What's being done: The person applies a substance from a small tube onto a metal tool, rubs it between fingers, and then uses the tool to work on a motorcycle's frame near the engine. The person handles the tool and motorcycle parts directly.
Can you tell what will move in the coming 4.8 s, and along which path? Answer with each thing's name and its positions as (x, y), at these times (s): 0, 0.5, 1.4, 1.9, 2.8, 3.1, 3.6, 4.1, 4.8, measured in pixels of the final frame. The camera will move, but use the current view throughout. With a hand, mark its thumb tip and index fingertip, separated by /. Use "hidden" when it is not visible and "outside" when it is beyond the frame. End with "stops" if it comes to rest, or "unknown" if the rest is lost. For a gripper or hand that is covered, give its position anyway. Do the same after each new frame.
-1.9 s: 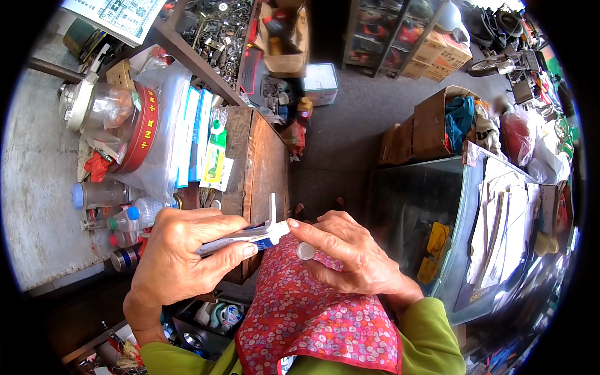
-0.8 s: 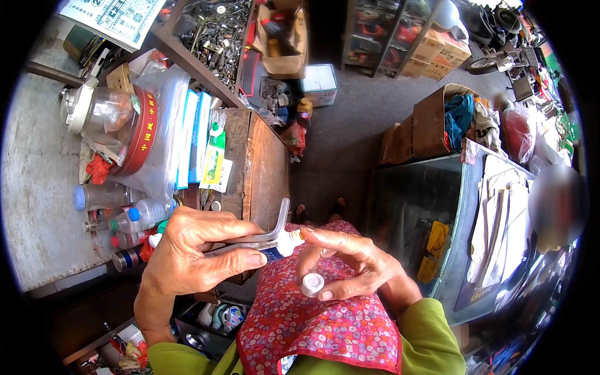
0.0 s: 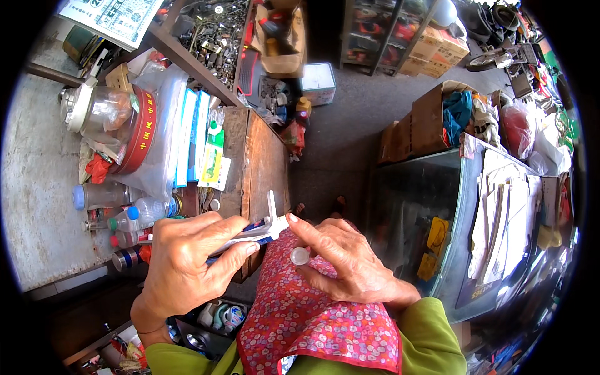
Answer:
small white tube cap: (299, 256) (301, 250) (302, 254) (302, 256) (302, 259) (302, 244) (300, 247) (297, 250) (302, 244)
L-shaped metal hex key: (257, 232) (261, 236) (251, 243) (254, 243) (249, 235) (252, 236) (258, 237) (262, 240) (265, 237)
right hand: (308, 270)/(294, 214) (308, 266)/(294, 215) (308, 270)/(292, 221) (313, 254)/(292, 222) (307, 277)/(294, 222) (310, 257)/(294, 216) (313, 253)/(290, 216) (304, 260)/(290, 216) (315, 252)/(296, 214)

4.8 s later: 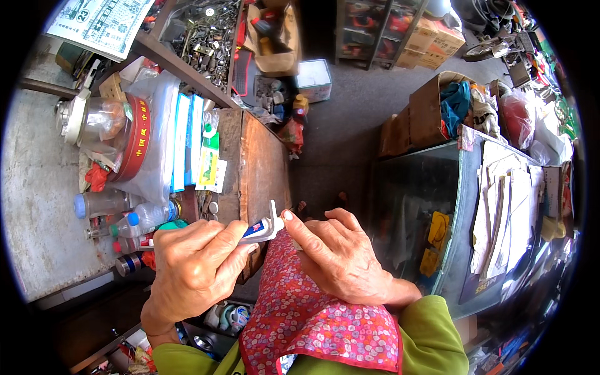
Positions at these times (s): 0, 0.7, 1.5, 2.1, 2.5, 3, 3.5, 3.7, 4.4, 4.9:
small blue and white tube: (251, 231) (269, 214) (298, 254) (300, 246) (277, 241) (229, 248) (194, 259) (175, 264) hidden hidden
small white tube cap: (296, 245) (317, 250) (316, 236) (327, 219) (278, 221) (220, 227) (189, 234) (169, 243) hidden hidden
L-shaped metal hex key: (257, 239) (253, 213) (291, 233) (289, 218) (259, 225) (216, 247) (195, 259) (177, 267) (184, 308) (189, 304)
left hand: (246, 247)/(243, 226) (270, 228)/(262, 212) (303, 257)/(288, 234) (310, 248)/(290, 230) (283, 246)/(265, 237) (237, 254)/(221, 255) (214, 256)/(201, 266) (194, 258)/(184, 270) (189, 295)/(193, 305) (193, 293)/(197, 295)
right hand: (311, 252)/(288, 215) (323, 266)/(312, 210) (314, 259)/(332, 165) (297, 249)/(339, 147) (259, 232)/(281, 145) (210, 254)/(198, 167) (182, 251)/(158, 203) (170, 256)/(132, 216) (112, 201)/(75, 207) (140, 191)/(108, 197)

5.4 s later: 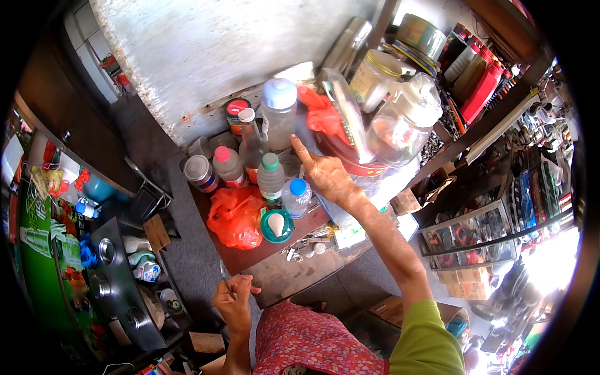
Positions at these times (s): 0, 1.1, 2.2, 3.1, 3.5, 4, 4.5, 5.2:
L-shaped metal hex key: (226, 279) (379, 273) (479, 273) (505, 247) (515, 264) (519, 281) (525, 285) (526, 313)
left hand: (243, 279)/(244, 282) (387, 284)/(382, 285) (479, 282)/(474, 283) (505, 256)/(501, 255) (514, 270)/(511, 270) (518, 286)/(516, 284) (524, 290)/(522, 289) (525, 313)/(525, 317)
right hand: (312, 173)/(296, 136) (446, 323)/(441, 288) (493, 315)/(496, 304) (516, 273)/(515, 271) (522, 296)/(518, 287) (523, 305)/(520, 301) (526, 308)/(526, 305) (524, 325)/(523, 320)

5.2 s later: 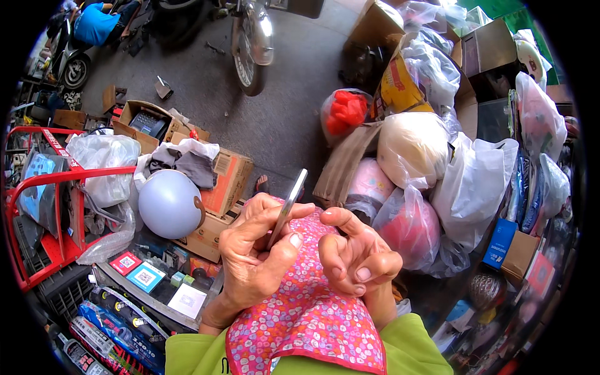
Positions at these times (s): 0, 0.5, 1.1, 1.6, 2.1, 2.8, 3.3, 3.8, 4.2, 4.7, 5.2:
L-shaped metal hex key: (283, 216) (255, 178) (226, 216) (258, 279) (277, 275) (324, 249) (321, 250) (254, 200) (276, 199) (267, 190) (263, 194)
left hand: (290, 236)/(306, 209) (265, 203)/(283, 174) (241, 221)/(243, 192) (277, 250)/(290, 223) (282, 237)/(314, 210) (316, 230)/(340, 185) (311, 229)/(334, 189) (279, 209)/(303, 177) (284, 207)/(311, 173) (286, 211)/(309, 178) (284, 215)/(307, 181)
right hand: (366, 278)/(319, 210) (337, 258)/(294, 179) (325, 260)/(293, 171) (322, 262)/(303, 188) (377, 253)/(356, 195) (348, 256)/(325, 164) (340, 276)/(313, 182) (361, 271)/(317, 186) (360, 271)/(314, 193) (369, 264)/(316, 194) (364, 260)/(311, 195)

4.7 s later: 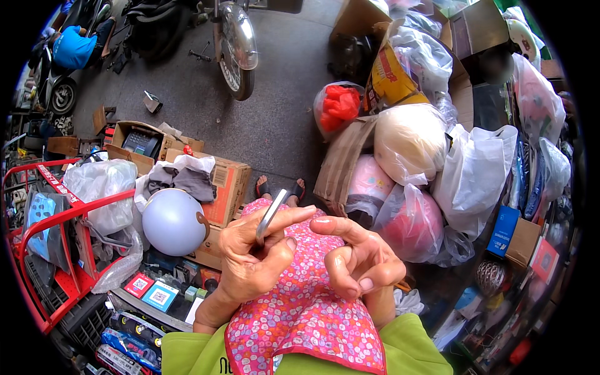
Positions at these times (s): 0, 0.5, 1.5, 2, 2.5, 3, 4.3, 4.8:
L-shaped metal hex key: (264, 223) (260, 227) (290, 255) (258, 242) (240, 257) (227, 273) (283, 291) (258, 307)
left hand: (285, 240)/(304, 209) (284, 244)/(303, 212) (290, 246)/(299, 215) (287, 259)/(302, 230) (277, 273)/(298, 255) (259, 271)/(274, 242) (267, 263)/(292, 237) (253, 275)/(274, 245)
right hand: (368, 283)/(313, 220) (363, 281)/(308, 221) (362, 289)/(305, 206) (357, 292)/(303, 229) (330, 283)/(302, 265) (332, 264)/(301, 252) (322, 257)/(287, 249) (327, 244)/(288, 234)

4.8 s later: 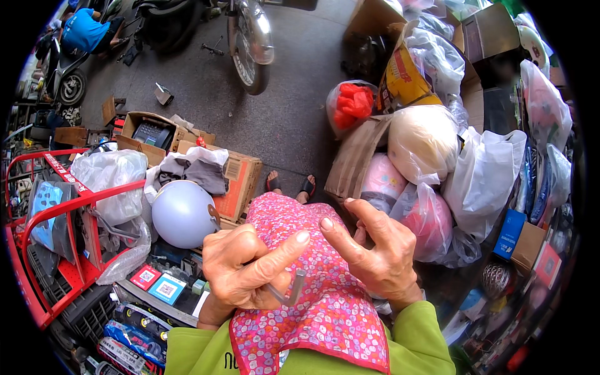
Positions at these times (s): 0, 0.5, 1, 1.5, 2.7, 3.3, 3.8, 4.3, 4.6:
L-shaped metal hex key: (284, 299) (297, 298) (311, 293) (274, 263) (248, 200) (258, 201) (262, 207) stops
left hand: (277, 266)/(305, 234) (285, 263)/(315, 234) (302, 261)/(325, 233) (263, 235)/(287, 200) (280, 243)/(308, 191) (284, 244)/(311, 190) (289, 247)/(314, 193) (291, 246)/(315, 203) (290, 249)/(315, 204)
right hand: (349, 237)/(315, 225) (339, 242)/(311, 226) (334, 245)/(307, 217) (337, 245)/(310, 218) (383, 273)/(315, 201) (382, 271)/(316, 195) (385, 266)/(313, 204) (394, 261)/(311, 216) (398, 258)/(321, 209)

